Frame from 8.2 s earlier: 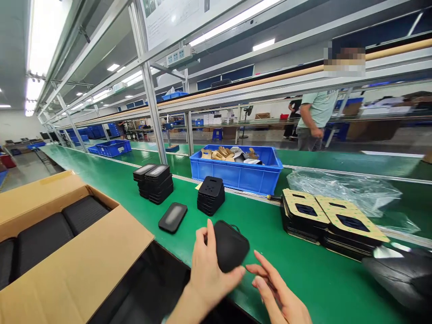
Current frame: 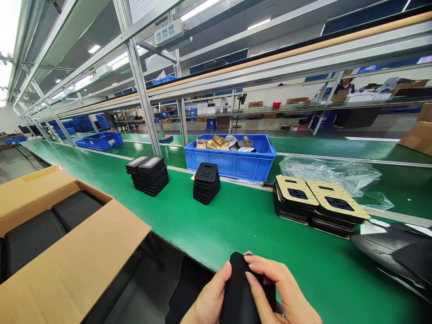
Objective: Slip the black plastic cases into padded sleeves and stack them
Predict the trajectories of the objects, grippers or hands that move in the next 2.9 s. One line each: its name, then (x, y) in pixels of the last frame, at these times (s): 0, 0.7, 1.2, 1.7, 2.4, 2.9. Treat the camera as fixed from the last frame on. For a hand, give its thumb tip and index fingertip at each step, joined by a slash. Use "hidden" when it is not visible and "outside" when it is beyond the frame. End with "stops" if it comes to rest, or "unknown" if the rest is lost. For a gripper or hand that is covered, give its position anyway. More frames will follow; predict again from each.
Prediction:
black plastic case: (243, 293) (247, 296) (247, 297) (244, 298) (232, 264) (218, 246)
black and white peel-off sheet: hidden hidden hidden (246, 292) (241, 264) (236, 252)
left hand: (228, 261)/(256, 265) (241, 278)/(259, 263) (238, 269)/(263, 271) (246, 306)/(265, 283) (237, 274)/(232, 236) (231, 264)/(218, 223)
right hand: (252, 276)/(248, 271) (256, 277)/(250, 271) (258, 274)/(248, 261) (257, 268)/(253, 277) (247, 258)/(242, 282) (284, 256)/(247, 265)

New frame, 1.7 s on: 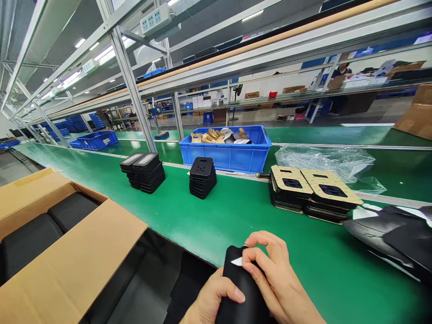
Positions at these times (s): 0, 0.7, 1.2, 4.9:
black plastic case: (240, 286) (228, 255) (213, 239) (201, 163)
black and white peel-off sheet: (240, 282) (234, 255) (230, 244) hidden
left hand: (240, 295)/(259, 272) (230, 266)/(227, 228) (225, 256)/(212, 217) (155, 185)/(146, 184)
right hand: (250, 259)/(247, 267) (241, 249)/(236, 272) (275, 245)/(240, 256) unknown

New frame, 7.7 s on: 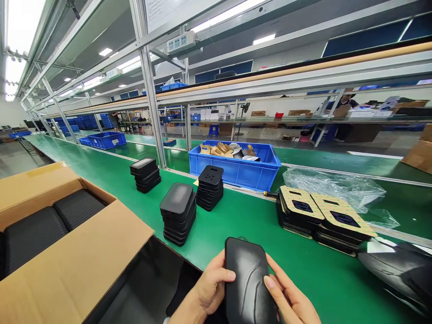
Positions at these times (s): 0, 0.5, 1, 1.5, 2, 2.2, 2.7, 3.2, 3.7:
black plastic case: (248, 282) (246, 299) (248, 308) (251, 309) (247, 306) (247, 307) (253, 309) (246, 298) (242, 272)
black and white peel-off sheet: hidden hidden hidden hidden hidden hidden (252, 305) (246, 290) (252, 278)
left hand: (235, 275)/(248, 258) (224, 257)/(263, 271) (237, 273)/(262, 271) (239, 279)/(259, 273) (238, 275)/(258, 269) (238, 276)/(259, 270) (237, 272)/(263, 275) (227, 258)/(247, 252) (256, 303)/(241, 244)
right hand: (265, 277)/(260, 254) (265, 286)/(262, 274) (251, 288)/(244, 283) (252, 283)/(249, 281) (252, 290)/(244, 271) (253, 291)/(246, 277) (256, 277)/(254, 281) (259, 289)/(262, 309) (247, 268)/(247, 298)

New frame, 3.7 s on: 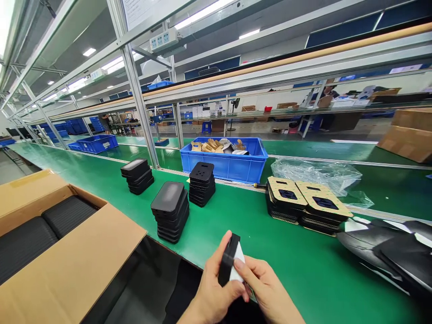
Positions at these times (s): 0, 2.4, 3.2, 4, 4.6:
black plastic case: (230, 261) (220, 224) stops
left hand: (242, 288)/(230, 235) (219, 218)/(215, 211) (216, 223)/(212, 221) (212, 237)/(210, 236) (213, 234)/(210, 232)
right hand: (234, 257)/(235, 285) (260, 280)/(258, 270) stops

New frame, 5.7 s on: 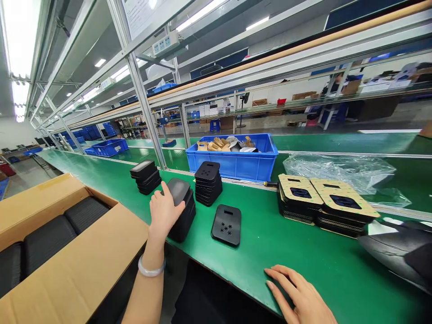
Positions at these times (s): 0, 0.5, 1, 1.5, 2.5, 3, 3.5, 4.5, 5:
black plastic case: (175, 193) (255, 265) (243, 288) (245, 294) (243, 290) (231, 265) (228, 269) (224, 258) (228, 262)
black and white peel-off sheet: hidden hidden hidden hidden (241, 286) (228, 266) (228, 259) (252, 267) (269, 270)
left hand: (179, 199)/(161, 182) (266, 317)/(224, 238) (223, 255)/(240, 245) (231, 267)/(253, 263) (223, 253)/(245, 258) (218, 248)/(228, 243) (214, 258)/(224, 231) (214, 248)/(229, 232) (229, 262)/(225, 232)
right hand: (270, 286)/(266, 273) (283, 264)/(273, 254) (262, 279)/(252, 259) (246, 278)/(238, 268) (246, 263)/(243, 271) (235, 255)/(224, 248) unknown

